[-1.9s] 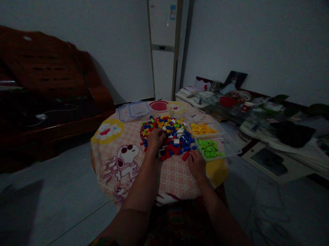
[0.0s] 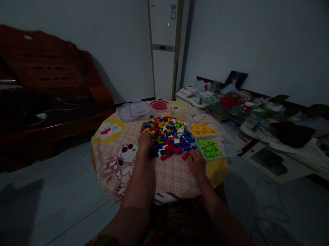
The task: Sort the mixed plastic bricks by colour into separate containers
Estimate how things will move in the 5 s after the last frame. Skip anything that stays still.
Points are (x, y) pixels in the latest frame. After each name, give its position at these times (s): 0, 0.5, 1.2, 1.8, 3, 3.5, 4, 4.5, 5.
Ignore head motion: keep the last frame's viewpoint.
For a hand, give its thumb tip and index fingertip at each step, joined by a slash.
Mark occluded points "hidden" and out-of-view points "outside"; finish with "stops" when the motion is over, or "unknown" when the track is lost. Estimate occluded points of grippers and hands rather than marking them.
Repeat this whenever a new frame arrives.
green plastic brick: hidden hidden hidden hidden hidden hidden hidden (162, 134) (199, 140)
left hand: (154, 140)/(155, 139) (156, 140)/(155, 139) (194, 141)/(197, 138) (160, 133)/(161, 133) (193, 143)/(196, 140) (179, 137)/(181, 135) (160, 138)/(158, 136) (162, 134)/(163, 131) (196, 145)/(200, 136)

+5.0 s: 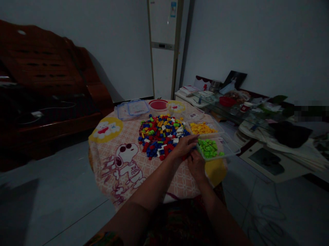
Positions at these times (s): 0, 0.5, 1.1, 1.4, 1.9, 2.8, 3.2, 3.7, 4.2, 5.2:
green plastic brick: hidden hidden hidden (162, 135) (194, 141) hidden hidden hidden hidden hidden
left hand: (196, 145)/(200, 136) (159, 135)/(160, 136) (159, 141)/(161, 140) (162, 136)/(163, 136) (192, 142)/(194, 139) (163, 135)/(165, 132) (162, 137)/(164, 133) (162, 137)/(164, 133) (167, 134)/(169, 132) (177, 136)/(181, 132)

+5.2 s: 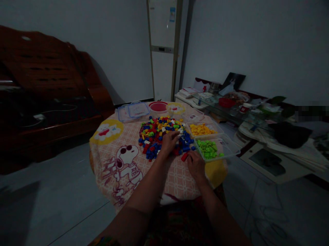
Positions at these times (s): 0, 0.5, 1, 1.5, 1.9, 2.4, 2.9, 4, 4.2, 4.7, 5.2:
green plastic brick: hidden hidden (170, 132) (198, 141) hidden hidden hidden hidden hidden hidden hidden
green plastic brick: hidden hidden hidden hidden hidden hidden hidden hidden hidden (153, 132) (185, 138)
left hand: (177, 137)/(180, 133) (153, 135)/(155, 131) (171, 134)/(172, 131) (192, 145)/(199, 138) (194, 145)/(200, 135) (166, 133)/(168, 129) (149, 136)/(150, 133) (153, 137)/(154, 134) (153, 137)/(153, 134) (152, 133)/(153, 130) (184, 139)/(187, 136)

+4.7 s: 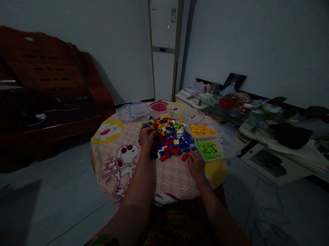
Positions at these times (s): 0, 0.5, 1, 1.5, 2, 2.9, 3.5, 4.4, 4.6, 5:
green plastic brick: (153, 132) (186, 138) hidden hidden hidden hidden hidden hidden hidden hidden
green plastic brick: hidden hidden hidden hidden hidden hidden hidden hidden (154, 129) (186, 139)
left hand: (153, 133)/(154, 130) (184, 139)/(187, 136) (180, 138)/(183, 134) (152, 137)/(153, 134) (153, 137)/(153, 134) (195, 144)/(199, 139) (155, 133)/(156, 130) (152, 135)/(152, 133) (154, 132)/(155, 128) (184, 141)/(189, 137)

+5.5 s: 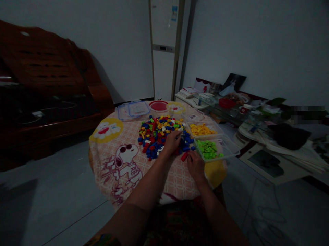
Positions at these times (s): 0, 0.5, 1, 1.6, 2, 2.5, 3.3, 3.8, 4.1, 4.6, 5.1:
green plastic brick: hidden hidden (149, 130) (191, 139) hidden hidden hidden hidden hidden hidden hidden
green plastic brick: hidden hidden hidden hidden hidden hidden (151, 130) (192, 140) hidden hidden hidden
left hand: (180, 138)/(184, 132) (153, 134)/(156, 131) (150, 131)/(152, 128) (187, 139)/(191, 138) (178, 137)/(182, 133) (153, 134)/(153, 133) (150, 132)/(151, 129) (188, 141)/(192, 139) (189, 142)/(193, 138) (149, 135)/(152, 135) (151, 138)/(153, 136)

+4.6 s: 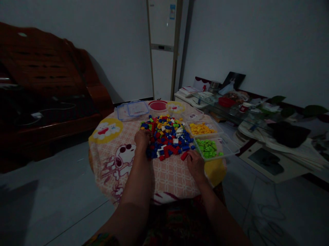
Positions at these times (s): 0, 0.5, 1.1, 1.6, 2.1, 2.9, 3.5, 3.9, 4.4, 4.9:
left hand: (148, 135)/(151, 135) (151, 138)/(152, 136) (187, 141)/(191, 138) (187, 140)/(191, 135) (153, 133)/(156, 131) (150, 134)/(152, 133) (153, 136)/(153, 135) (152, 131)/(152, 130) (196, 142)/(199, 139) (165, 132)/(168, 129)

